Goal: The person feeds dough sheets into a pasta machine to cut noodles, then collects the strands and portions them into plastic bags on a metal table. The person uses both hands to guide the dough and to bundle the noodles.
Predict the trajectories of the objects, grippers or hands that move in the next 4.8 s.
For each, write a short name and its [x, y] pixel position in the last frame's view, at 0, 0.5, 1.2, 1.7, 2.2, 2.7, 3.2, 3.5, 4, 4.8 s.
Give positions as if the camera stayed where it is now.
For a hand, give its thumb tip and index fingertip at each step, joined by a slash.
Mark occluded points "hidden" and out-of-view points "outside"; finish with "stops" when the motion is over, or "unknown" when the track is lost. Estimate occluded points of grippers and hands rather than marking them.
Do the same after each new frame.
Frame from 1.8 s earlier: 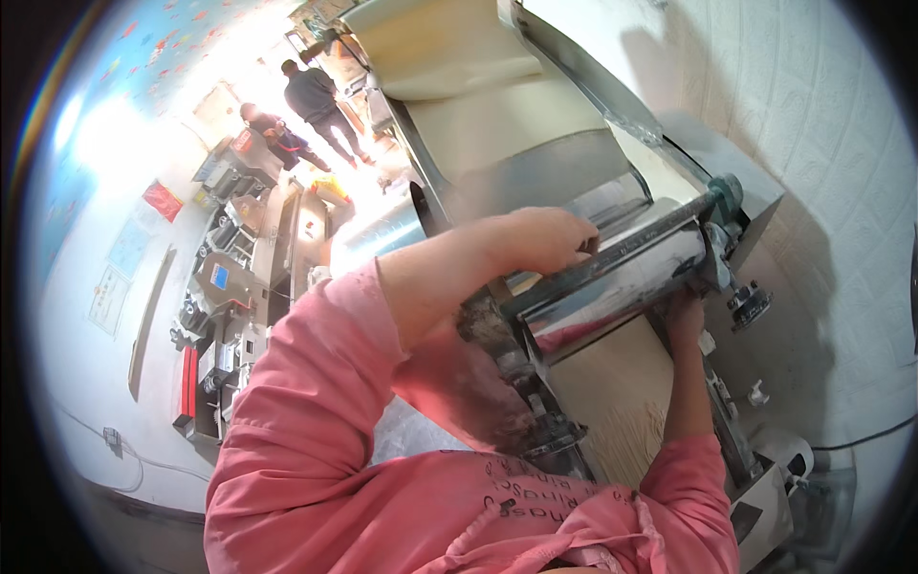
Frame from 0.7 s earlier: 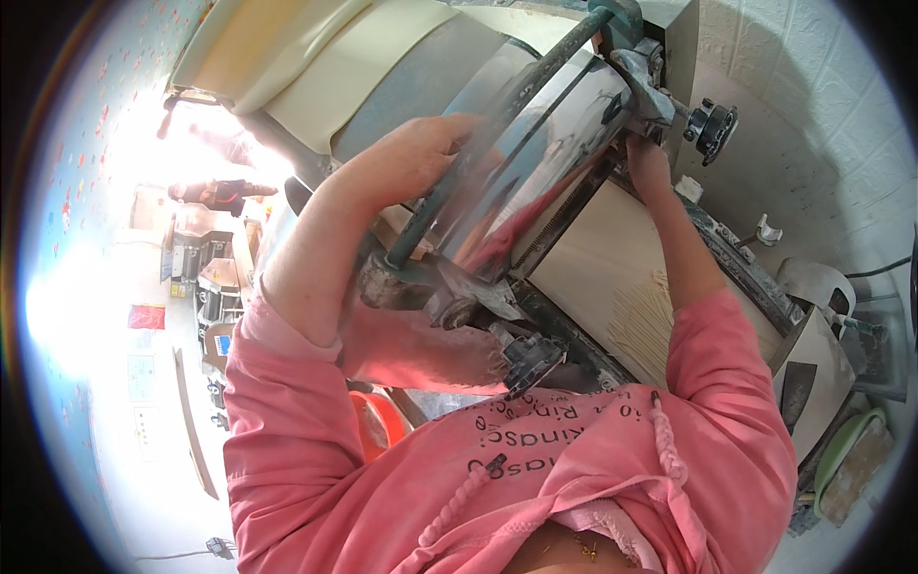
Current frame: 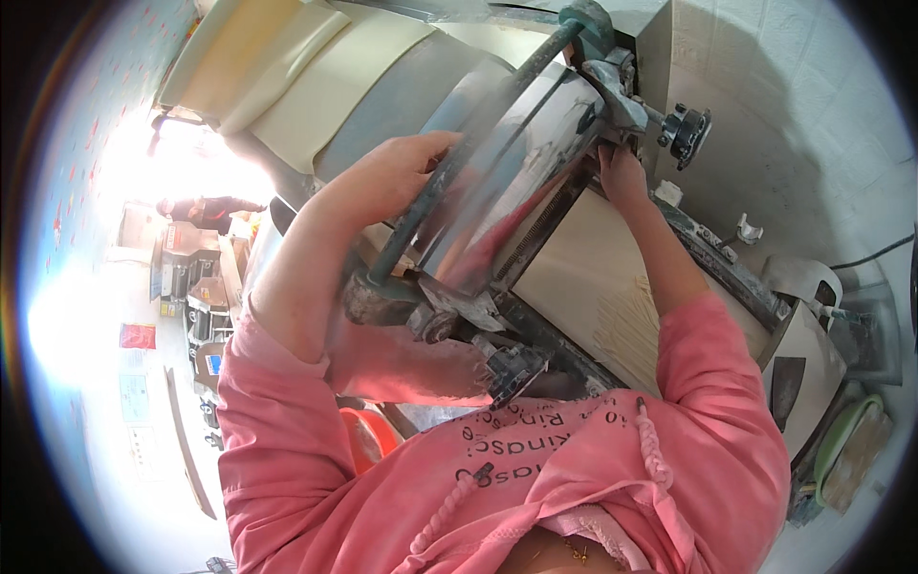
pale yellow dough sheet: [308, 79] [308, 79] [299, 59] [308, 52] [298, 50] [298, 72] [305, 83] [317, 79] [330, 84] [335, 89]
left hand: [468, 171]/[455, 172] [464, 171]/[452, 173] [356, 126]/[319, 109] [321, 107]/[326, 103] [336, 107]/[328, 100] [183, 37]/[167, 35] [191, 62]/[174, 66] [188, 39]/[177, 47] [207, 57]/[196, 57] [206, 43]/[181, 48]
right hand: [602, 143]/[611, 159] [602, 141]/[606, 157] [596, 154]/[597, 161] [588, 153]/[589, 157] [584, 187]/[584, 200] [377, 92]/[381, 95] [359, 80]/[358, 83] [388, 97]/[386, 98] [400, 110]/[406, 110] [397, 115]/[398, 114]

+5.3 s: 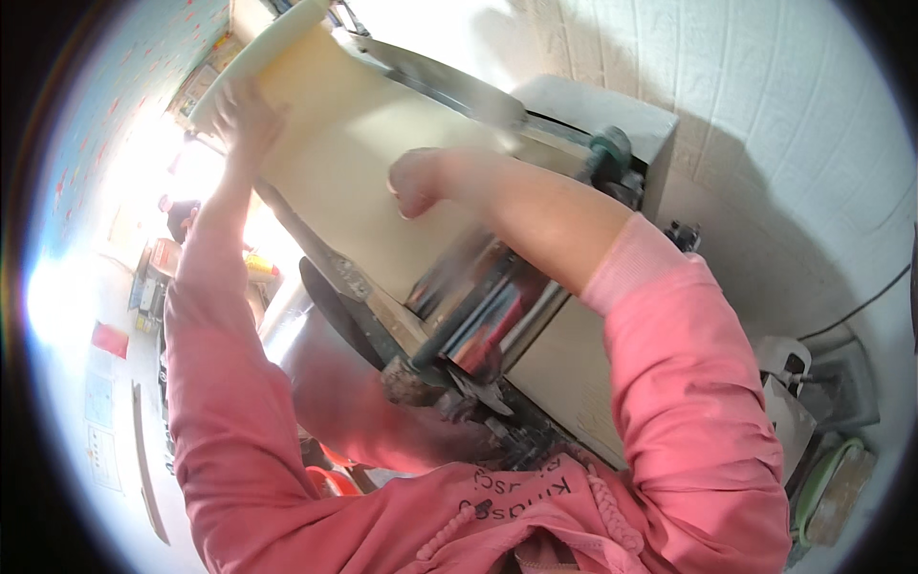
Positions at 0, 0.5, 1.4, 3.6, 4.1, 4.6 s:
pale yellow dough sheet: [359, 158] [373, 160] [357, 141] [370, 158] [389, 179] [399, 179]
left hand: [286, 105]/[253, 69] [385, 186]/[363, 139] [376, 188]/[354, 141] [387, 188]/[354, 149] [397, 189]/[355, 150] [402, 182]/[361, 145]
right hand: [412, 209]/[412, 203] [643, 87]/[631, 84] [817, 305]/[815, 307] unknown

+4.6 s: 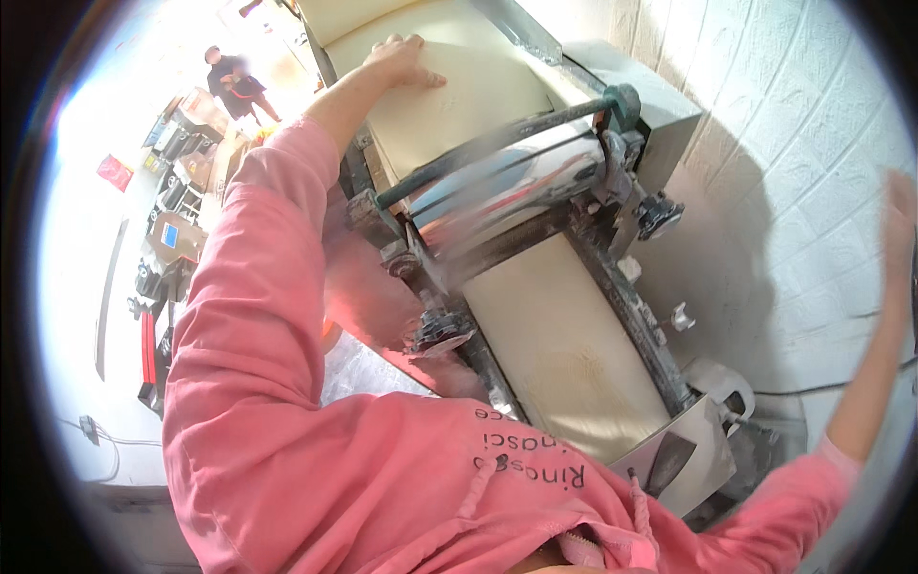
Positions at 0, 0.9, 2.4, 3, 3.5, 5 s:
pale yellow dough sheet: [438, 79] [459, 110] [418, 55] [413, 55] [447, 73] [447, 93]
left hand: [438, 82]/[416, 41] [448, 105]/[441, 49] [427, 73]/[431, 28] [394, 21]/outside [410, 28]/outside [411, 43]/[418, 26]
right hand: [890, 177]/[890, 177] [485, 85]/[486, 75] [760, 494]/[765, 488] [688, 511]/[683, 503] [775, 477]/[777, 467] [634, 381]/[641, 367]

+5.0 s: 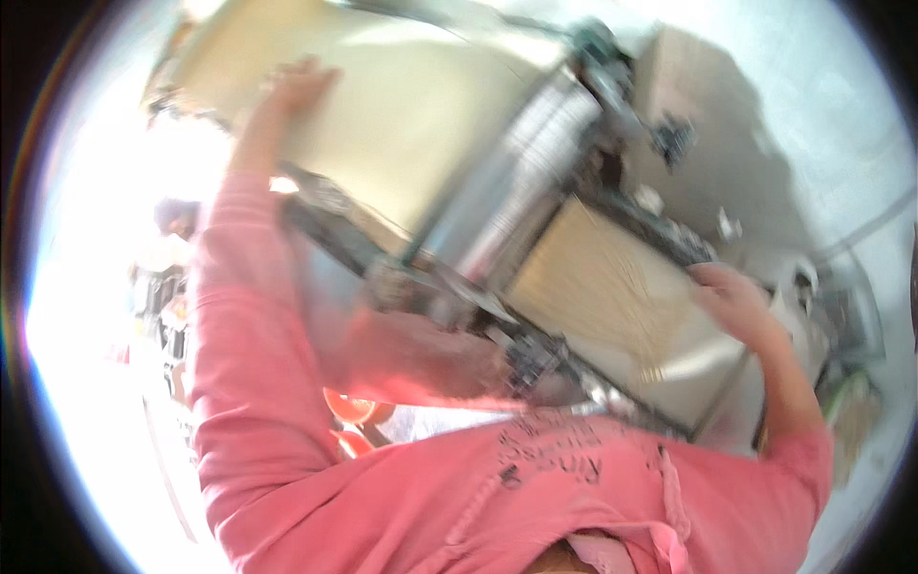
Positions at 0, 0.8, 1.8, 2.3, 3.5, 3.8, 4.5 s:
pale yellow dough sheet: [387, 115] [340, 91] hidden hidden hidden hidden hidden
bunch of cut noodles: hidden hidden hidden [351, 176] [392, 182] [407, 188] [345, 160]
black-handled machine lever: hidden hidden [245, 207] [475, 76] [584, 48] [621, 43] [490, 48]
left hand: [327, 84]/[324, 66] [320, 91]/[322, 68] [247, 202]/[246, 190] [369, 265]/[353, 235] [332, 153]/[329, 159] [342, 154]/[327, 158] [337, 245]/[338, 237]
right hand: [711, 305]/[709, 288] [843, 254]/[842, 264] [226, 217]/[238, 202] [445, 82]/[469, 72] unknown

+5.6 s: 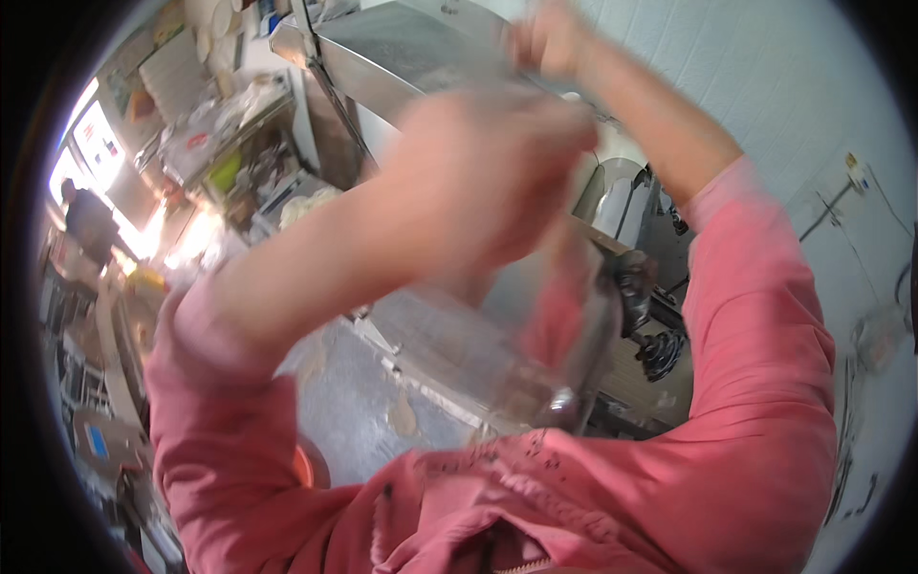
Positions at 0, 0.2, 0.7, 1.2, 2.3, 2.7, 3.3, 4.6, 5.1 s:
pale yellow dough sheet: [610, 143] [602, 175] [569, 177] [554, 199] hidden hidden hidden hidden hidden
left hand: [534, 174]/[566, 146] [550, 209]/[542, 199] [500, 164]/[486, 161] [504, 137]/[488, 127] [466, 123]/[435, 126] [442, 115]/[423, 121] [439, 112]/[420, 118] [456, 116]/[417, 123] unknown
right hand: [534, 57]/[540, 56] [516, 112]/[509, 115] [571, 100]/[568, 95] unknown

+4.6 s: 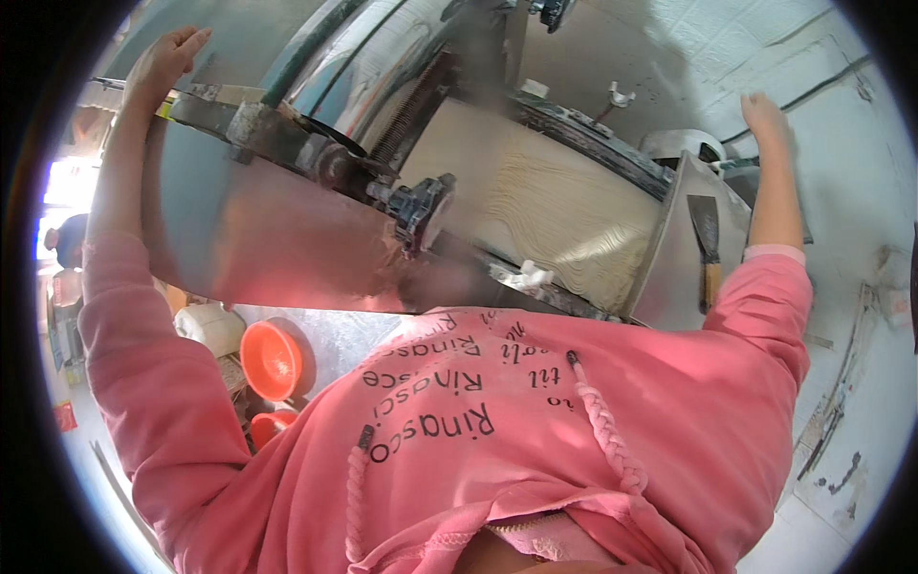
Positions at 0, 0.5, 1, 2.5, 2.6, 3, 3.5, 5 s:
right hand: [745, 98]/[754, 97] [750, 238]/[737, 240] [722, 295]/[715, 287] [764, 126]/[755, 132] [762, 118]/[755, 132] [760, 125]/[753, 145] [772, 96]/[773, 91] [294, 329]/[293, 313]

